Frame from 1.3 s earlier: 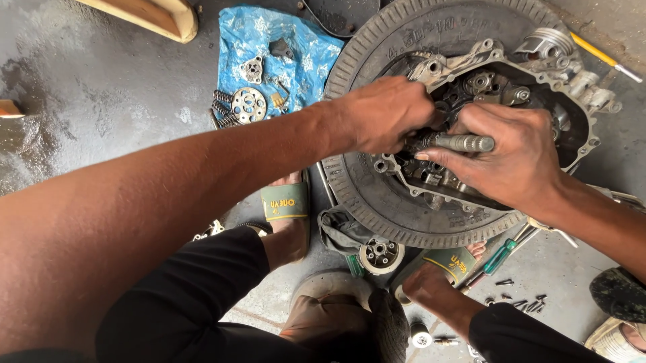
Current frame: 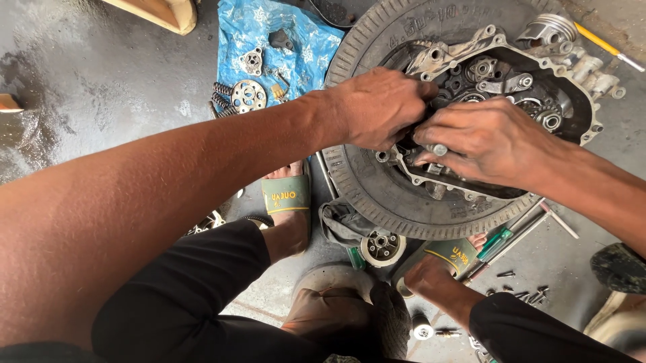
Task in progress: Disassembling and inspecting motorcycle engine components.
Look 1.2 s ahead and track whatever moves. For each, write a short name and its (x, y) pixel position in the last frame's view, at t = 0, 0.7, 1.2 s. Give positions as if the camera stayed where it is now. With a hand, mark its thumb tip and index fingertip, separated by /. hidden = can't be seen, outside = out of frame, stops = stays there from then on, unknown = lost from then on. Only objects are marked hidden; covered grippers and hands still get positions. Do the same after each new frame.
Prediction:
grey metal rod tool: (436, 149) (436, 145) (432, 135)
open motorcycle engine crankcase: (497, 116) (496, 113) (510, 110)
left hand: (401, 132)/(409, 123) (396, 125)/(402, 109) (399, 139)/(410, 113)
right hand: (431, 163)/(425, 140) (422, 159)/(431, 136) (421, 155)/(437, 130)

